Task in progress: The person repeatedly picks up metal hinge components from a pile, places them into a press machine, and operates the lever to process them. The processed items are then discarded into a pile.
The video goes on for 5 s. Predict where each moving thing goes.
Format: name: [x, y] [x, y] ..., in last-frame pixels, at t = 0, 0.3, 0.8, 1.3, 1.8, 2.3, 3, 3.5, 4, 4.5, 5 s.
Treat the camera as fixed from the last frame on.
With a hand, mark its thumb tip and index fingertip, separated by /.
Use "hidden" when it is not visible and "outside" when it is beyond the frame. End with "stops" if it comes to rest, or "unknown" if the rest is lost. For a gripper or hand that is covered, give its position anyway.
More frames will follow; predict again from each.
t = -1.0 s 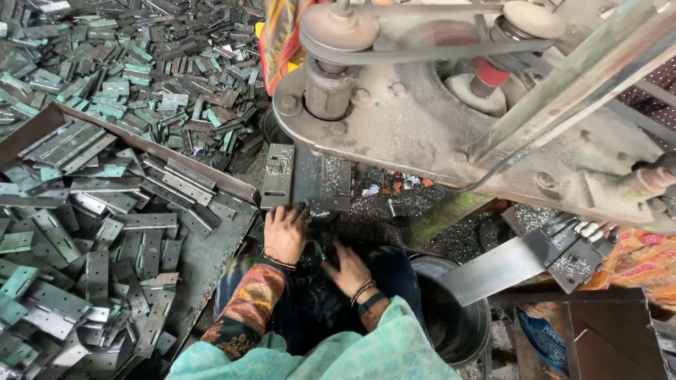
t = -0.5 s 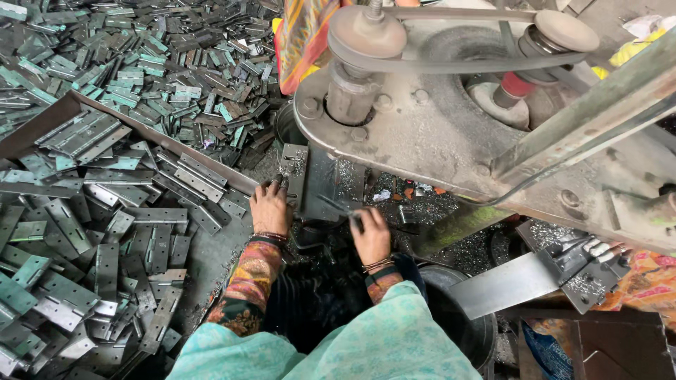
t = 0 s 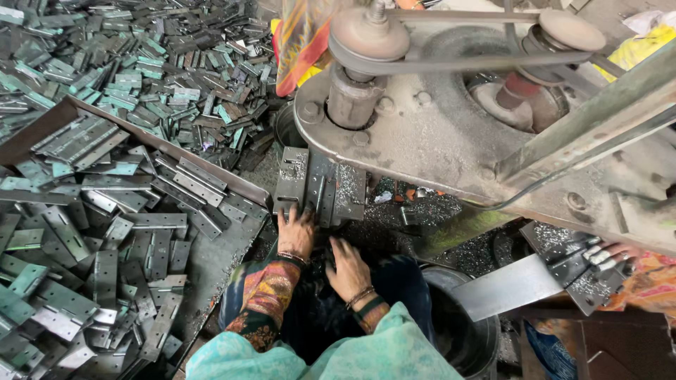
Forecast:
steel hinge with holes: [321, 196] [319, 188] [321, 181] [322, 177] [321, 170] [328, 169] [323, 163] stops
steel hinge with holes: [162, 326] [162, 326] [162, 326] [162, 326] [162, 326] [162, 326] [162, 326] [165, 324] [181, 313] [214, 267] [225, 257]
bent metal lever with black grip: [323, 255] [331, 265] [333, 260] [333, 258] [330, 266] [334, 266] [328, 259] stops
left hand: [315, 226]/[313, 214] [315, 221]/[314, 208] [315, 204]/[313, 196] [314, 203]/[316, 196] [317, 197]/[318, 188] [320, 180]/[319, 173] [214, 287]/[206, 267] [183, 325]/[180, 304] [193, 321]/[182, 302] [218, 272]/[211, 253] [223, 260]/[214, 244]
right hand: [329, 266]/[335, 237] [336, 306]/[348, 272] [337, 294]/[348, 261] [337, 296]/[346, 263] [334, 303]/[345, 269] [332, 304]/[346, 272] [342, 292]/[348, 262] stops

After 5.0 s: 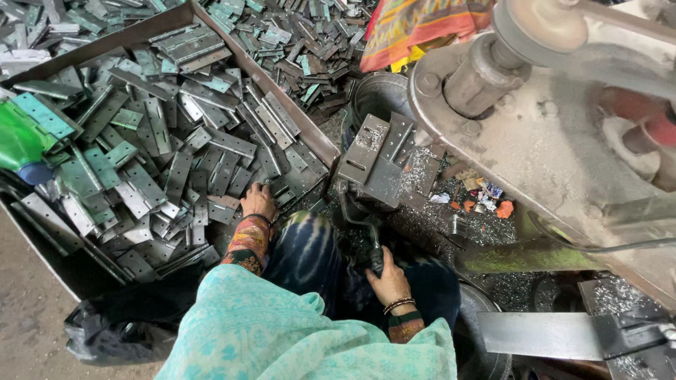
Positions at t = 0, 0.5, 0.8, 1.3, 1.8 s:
steel hinge with holes: [277, 197] [296, 191] [364, 175] [386, 178] [390, 161]
left hand: [271, 201]/[268, 184] [281, 181]/[279, 158] [354, 172]/[355, 147] [366, 217]/[371, 193] [368, 197]/[373, 184]

